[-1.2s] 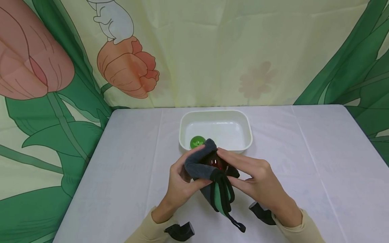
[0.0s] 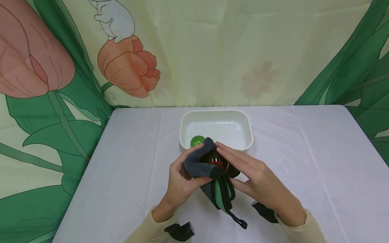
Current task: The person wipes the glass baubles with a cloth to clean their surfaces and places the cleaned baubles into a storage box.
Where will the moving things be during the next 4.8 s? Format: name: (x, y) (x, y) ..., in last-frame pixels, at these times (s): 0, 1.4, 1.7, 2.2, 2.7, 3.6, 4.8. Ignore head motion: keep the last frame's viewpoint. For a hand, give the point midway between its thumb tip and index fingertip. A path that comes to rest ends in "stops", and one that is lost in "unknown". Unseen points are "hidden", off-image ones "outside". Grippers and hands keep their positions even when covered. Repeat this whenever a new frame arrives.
gray and green cleaning cloth: (210, 175) (205, 172) (202, 174) (198, 175) (195, 179) (196, 184) (196, 185)
red glass bauble: (216, 161) (219, 158) (216, 152) (221, 135) (221, 130) (222, 137) (233, 137)
left hand: (210, 160) (204, 158) (199, 160) (193, 162) (191, 167) (193, 172) (194, 172)
right hand: (224, 165) (223, 162) (221, 156) (223, 140) (222, 134) (222, 139) (230, 138)

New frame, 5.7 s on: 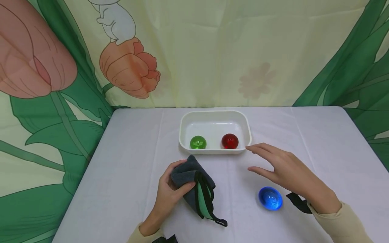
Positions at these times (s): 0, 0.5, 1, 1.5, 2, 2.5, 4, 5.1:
gray and green cleaning cloth: (194, 185) (193, 184) (193, 184) (193, 184) (195, 182) (197, 177) (213, 169) (214, 166)
blue glass bauble: (270, 198) (270, 198) (270, 198) (271, 198) (266, 185) (261, 173) (225, 155) (216, 152)
left hand: (193, 172) (191, 171) (191, 171) (192, 172) (193, 171) (196, 168) (216, 161) (214, 153)
right hand: (251, 160) (259, 182) (261, 200) (261, 202) (259, 190) (255, 175) (221, 152) (227, 155)

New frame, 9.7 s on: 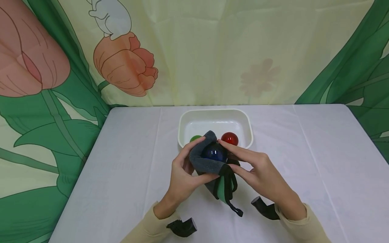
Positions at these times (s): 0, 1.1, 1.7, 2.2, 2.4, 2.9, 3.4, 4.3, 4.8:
right hand: (226, 156) (228, 159) (226, 162) (230, 159) (227, 160) (228, 163) (227, 166) (228, 165) (228, 161)

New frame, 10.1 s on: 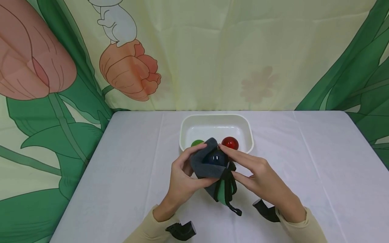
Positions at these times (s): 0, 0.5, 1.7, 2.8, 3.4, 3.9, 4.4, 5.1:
right hand: (229, 162) (228, 167) (229, 164) (228, 163) (227, 165) (226, 167) (228, 165) (226, 170)

